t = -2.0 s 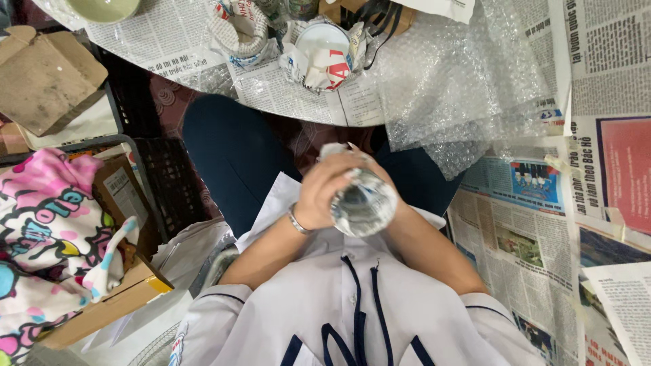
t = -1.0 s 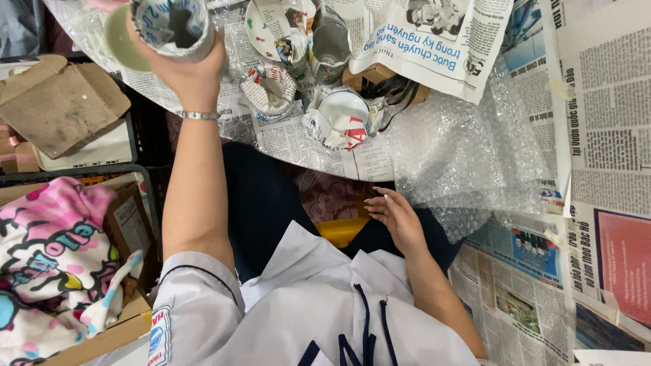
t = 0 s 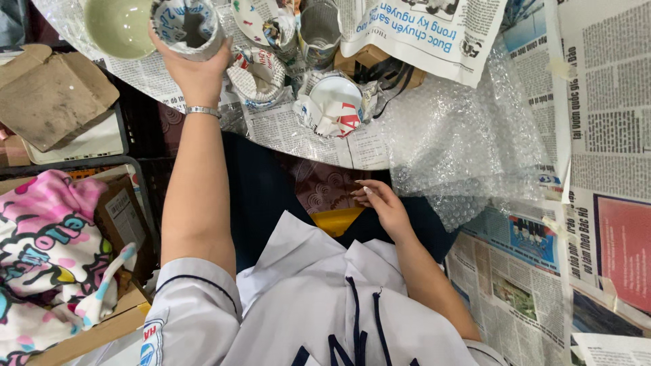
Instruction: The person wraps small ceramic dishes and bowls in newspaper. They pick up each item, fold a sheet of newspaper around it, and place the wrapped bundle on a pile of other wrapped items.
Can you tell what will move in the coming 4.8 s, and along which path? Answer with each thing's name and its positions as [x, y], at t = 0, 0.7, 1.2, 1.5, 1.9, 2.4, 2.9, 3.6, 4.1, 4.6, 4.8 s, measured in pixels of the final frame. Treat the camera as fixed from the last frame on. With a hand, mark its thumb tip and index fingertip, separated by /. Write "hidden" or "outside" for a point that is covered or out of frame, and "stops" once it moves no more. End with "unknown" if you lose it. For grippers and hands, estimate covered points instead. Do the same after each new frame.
tall newspaper-wrapped cup: [188, 28] [203, 16] outside outside outside outside [216, 40] stops
newspaper sheet with blue headline: [422, 28] [422, 28] [422, 28] [422, 28] [422, 28] [422, 28] [422, 28] [431, 19] [475, 71] [451, 106] [475, 137]
left hand: [228, 44]/[153, 17] [237, 37]/outside [239, 17]/outside [235, 10]/outside outside outside [331, 189]/[322, 183] [330, 192]/[319, 176] [337, 181]/[326, 172] [328, 163]/[323, 153] [316, 153]/[305, 147]
right hand: [368, 192]/[360, 183] [364, 194]/[358, 185] [358, 197]/[353, 187] [359, 197]/[354, 186] [360, 196]/[354, 186] [357, 195]/[353, 185] [355, 194]/[350, 185] [497, 72]/[477, 75] [580, 175]/[568, 152] [565, 196]/[556, 192] [611, 237]/[603, 228]

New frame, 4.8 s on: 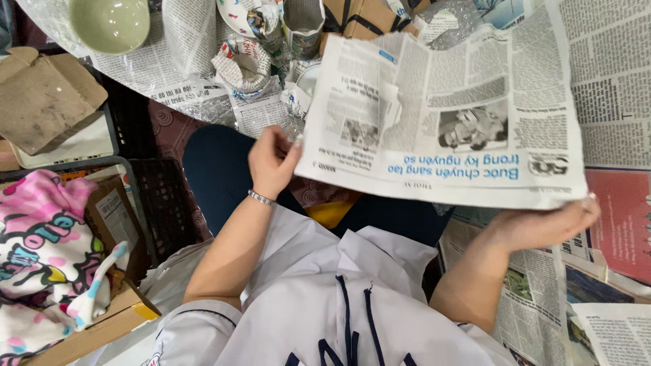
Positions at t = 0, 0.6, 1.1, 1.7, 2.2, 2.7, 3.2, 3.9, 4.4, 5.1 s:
newspaper sheet with blue headline: [448, 114] [474, 162] [482, 168] [450, 158] [445, 148] [434, 148] [446, 150] [454, 168] [475, 177] [438, 174]
pale green ceramic bowl: [110, 20] [110, 20] [110, 20] [110, 20] [110, 20] [110, 20] [93, 23] [411, 174] [435, 189] [417, 193]
left hand: [297, 144]/[286, 140] [386, 188]/[404, 162] [377, 171]/[372, 165] [404, 73]/[394, 22] [260, 169]/[258, 155] [104, 33]/[115, 46] [102, 49]/[83, 41] [372, 185]/[372, 159] [399, 192]/[397, 166] [398, 192]/[399, 169]
right hand: [588, 204]/[580, 196] [608, 251]/[601, 231] [625, 260]/[613, 239] [589, 232]/[581, 224] [569, 198]/[560, 196] [572, 213]/[562, 210] [572, 232]/[559, 234] [556, 266]/[546, 262] [536, 298]/[534, 289] [453, 217]/[471, 190]

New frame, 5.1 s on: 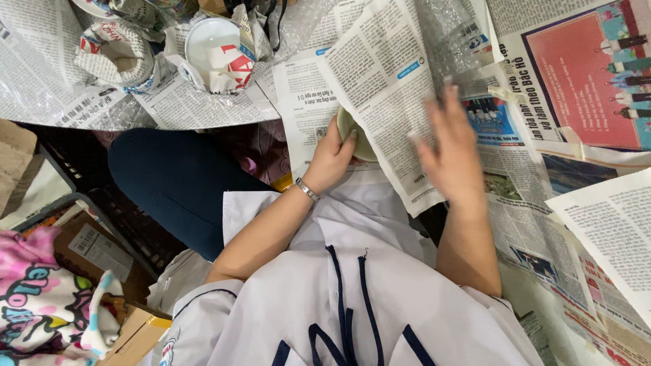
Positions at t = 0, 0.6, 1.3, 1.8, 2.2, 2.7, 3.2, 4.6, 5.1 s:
newspaper sheet with blue headline: [376, 102] [362, 113] [359, 117] [360, 115] [363, 113] [364, 109] [379, 106] [400, 119] [375, 122]
pale green ceramic bowl: [366, 130] [361, 139] hidden hidden hidden hidden [364, 130] [391, 140] [363, 151]
left hand: [354, 135]/[349, 111] [349, 133]/[355, 128] [370, 188]/[381, 156] [358, 175]/[374, 145] [352, 183]/[374, 147] [355, 158]/[373, 138] [350, 119]/[343, 83] [356, 120]/[361, 95] [366, 116]/[372, 106]
right hand: [413, 142]/[422, 105] [374, 173]/[377, 141] [389, 178]/[383, 141] [436, 158]/[407, 151] [409, 157]/[397, 149] [408, 166]/[392, 148] [430, 131]/[453, 100] [509, 194]/[482, 128] [436, 231]/[447, 152]

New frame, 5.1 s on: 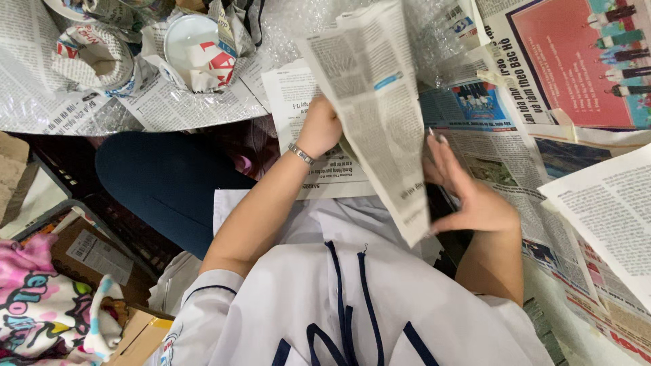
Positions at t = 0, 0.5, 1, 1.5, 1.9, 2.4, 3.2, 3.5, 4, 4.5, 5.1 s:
newspaper sheet with blue headline: [361, 114] [366, 108] [354, 107] [349, 105] [347, 101] [350, 99] [368, 95] [369, 97] [362, 89] [361, 96] [358, 93]
pale green ceramic bowl: [350, 145] [355, 135] [361, 123] [353, 121] [353, 114] [359, 112] hidden hidden hidden hidden hidden
left hand: [354, 109]/[360, 98] [355, 103]/[354, 94] [330, 133]/[320, 108] [362, 185]/[364, 161] [343, 177]/[354, 162] [356, 187]/[349, 140] [363, 166]/[362, 133] [359, 160]/[359, 129] [344, 183]/[345, 143] [334, 168]/[339, 159] [343, 171]/[349, 171]
right hand: [430, 223]/[437, 141] [412, 164]/[388, 147] [398, 164]/[376, 145] [378, 173]/[371, 150] [369, 174]/[364, 155] [367, 175]/[361, 145] [382, 194]/[368, 136] [380, 131]/[389, 85] [373, 126]/[366, 84] [362, 158]/[357, 124] [347, 136]/[369, 122]

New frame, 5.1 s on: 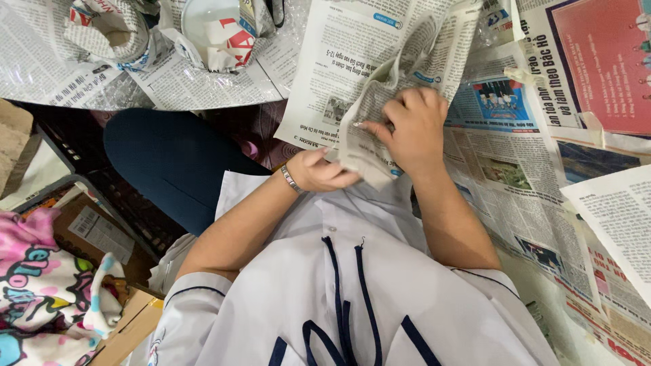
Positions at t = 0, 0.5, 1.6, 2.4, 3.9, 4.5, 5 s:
newspaper sheet with blue headline: [378, 85] [378, 83] [385, 80] [397, 75] [411, 67] [420, 72] [426, 73]
left hand: [356, 165]/[362, 166] [352, 167]/[359, 150] [347, 164]/[351, 158] [375, 142]/[378, 134] [378, 150]/[372, 125] [372, 149]/[386, 119] [385, 142]/[399, 121]
right hand: [364, 129]/[387, 116] [368, 131]/[381, 113] [376, 144]/[369, 124] [383, 143]/[380, 121] [387, 141]/[382, 128] [391, 146]/[391, 135] [394, 145]/[396, 133]

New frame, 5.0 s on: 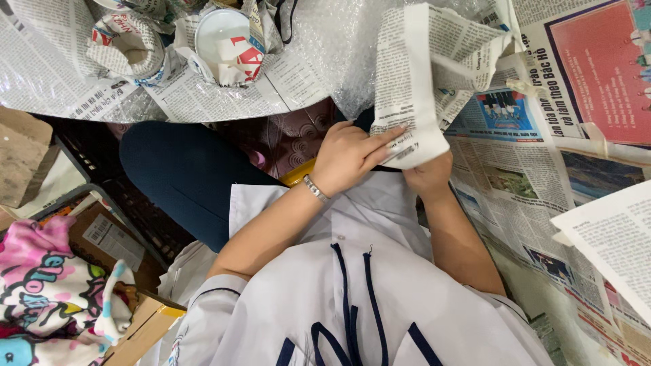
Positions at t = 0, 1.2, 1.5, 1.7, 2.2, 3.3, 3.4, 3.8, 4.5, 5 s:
newspaper sheet with blue headline: [427, 81] [421, 85] [402, 96] [391, 106] [395, 109] [383, 126] [383, 126] [383, 124] [389, 124] [389, 140]
left hand: [389, 150]/[402, 128] [384, 144]/[368, 98] [379, 144]/[363, 114] [372, 150]/[373, 134] [370, 150]/[366, 134] [370, 155]/[366, 131] [370, 156]/[367, 131] [369, 156]/[367, 132] [378, 148]/[368, 126] [371, 152]/[370, 130]
right hand: [398, 152]/[399, 140] [390, 143]/[393, 125] [387, 164]/[384, 146] [383, 179]/[376, 156] [428, 133]/[470, 89] [388, 162]/[394, 126] [386, 164]/[395, 127] [385, 166]/[387, 133] [368, 186]/[387, 142] [399, 193]/[402, 167]

